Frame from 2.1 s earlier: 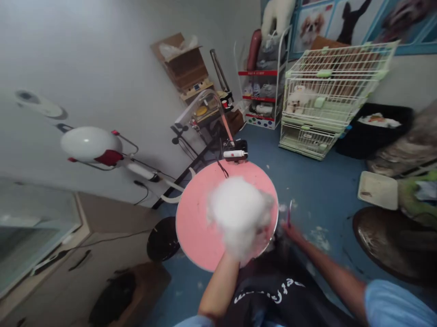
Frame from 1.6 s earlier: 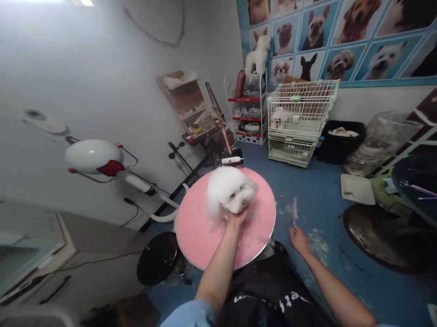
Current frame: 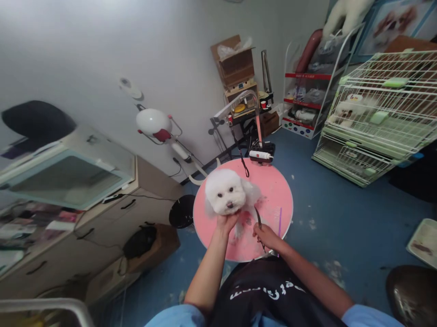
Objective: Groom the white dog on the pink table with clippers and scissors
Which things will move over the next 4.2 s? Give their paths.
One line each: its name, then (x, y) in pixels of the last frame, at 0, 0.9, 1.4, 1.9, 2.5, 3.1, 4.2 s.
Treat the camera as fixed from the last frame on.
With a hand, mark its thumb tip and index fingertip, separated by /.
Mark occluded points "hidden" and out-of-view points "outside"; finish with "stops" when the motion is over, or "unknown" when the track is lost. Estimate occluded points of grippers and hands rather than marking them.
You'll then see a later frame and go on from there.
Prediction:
metal grooming scissors: (259, 225) (237, 227) (239, 226) (240, 217) (241, 206) (241, 193) (249, 198)
left hand: (227, 201)/(228, 197) (226, 206)/(231, 201) (220, 207)/(224, 202) (221, 207)/(224, 202) (223, 208)/(226, 202) (224, 200)/(225, 193) (225, 206)/(225, 199)
right hand: (251, 224)/(255, 233) (226, 240)/(234, 230) (231, 242)/(236, 231) unknown

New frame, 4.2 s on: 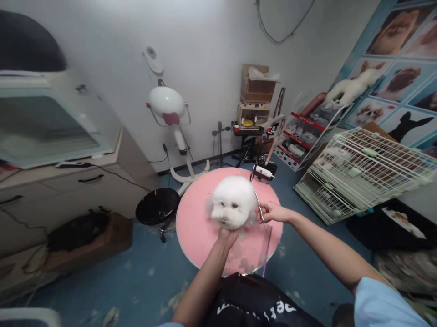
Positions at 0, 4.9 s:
metal grooming scissors: (259, 208) (240, 197)
right hand: (260, 222)/(257, 213) (258, 197)/(259, 199)

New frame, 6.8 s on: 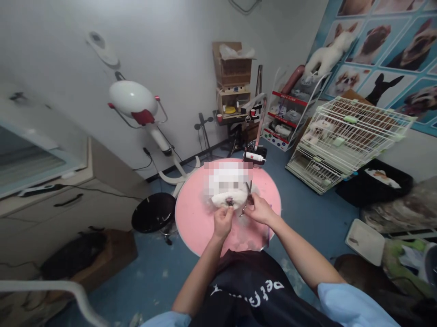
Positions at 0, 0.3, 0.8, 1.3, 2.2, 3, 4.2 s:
metal grooming scissors: (247, 197) (248, 197) (252, 188) (252, 185) (245, 201) (250, 213) (267, 193)
left hand: (232, 206)/(225, 218) (234, 206)/(227, 218) (236, 207)/(229, 221) (234, 209)/(227, 223) (232, 206)/(229, 216) (235, 208)/(234, 213) (226, 221)/(224, 225)
right hand: (248, 208)/(247, 202) (251, 208)/(249, 203) (258, 200)/(254, 194) (258, 199)/(255, 196) (239, 216)/(241, 207) (246, 218)/(247, 218) (264, 202)/(262, 202)

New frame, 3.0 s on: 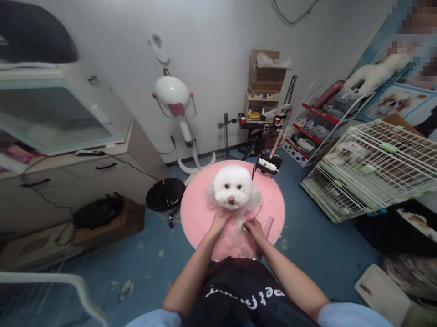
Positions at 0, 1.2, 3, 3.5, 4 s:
metal grooming scissors: (250, 221) (273, 205) (255, 227) (255, 206) (244, 199)
left hand: (236, 211)/(234, 216) (225, 222)/(222, 224) (232, 194)/(235, 201) (224, 191)/(225, 196) unknown
right hand: (245, 224)/(246, 224) (267, 213)/(265, 213) (263, 229)/(266, 230) (270, 207)/(262, 213) (258, 201)/(250, 207)

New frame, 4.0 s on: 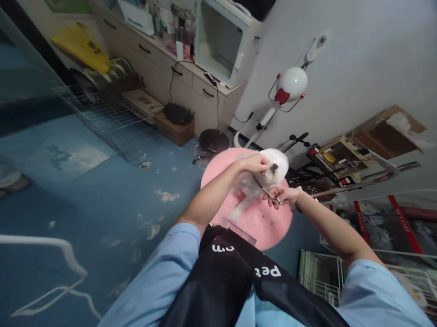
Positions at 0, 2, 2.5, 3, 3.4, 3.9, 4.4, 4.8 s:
fluffy white dog: hidden hidden hidden (259, 176) (261, 175) (266, 176) stops
metal grooming scissors: (268, 193) hidden hidden (236, 231) (242, 209) (242, 193) (245, 181) (247, 172)

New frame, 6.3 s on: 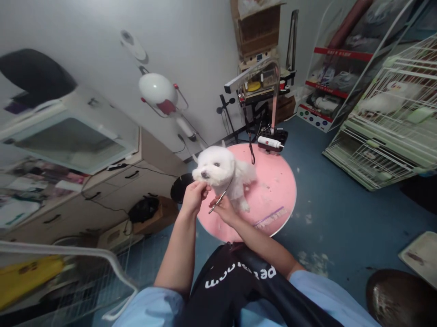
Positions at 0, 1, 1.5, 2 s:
metal grooming scissors: (219, 200) (233, 205) (219, 203) (232, 203)
left hand: (208, 184)/(208, 190) (210, 181)/(211, 187) (215, 179)/(215, 185) (215, 184)/(218, 188)
right hand: (211, 211)/(218, 202) (221, 212)/(226, 206) (215, 210)/(220, 203) (223, 213)/(227, 207)

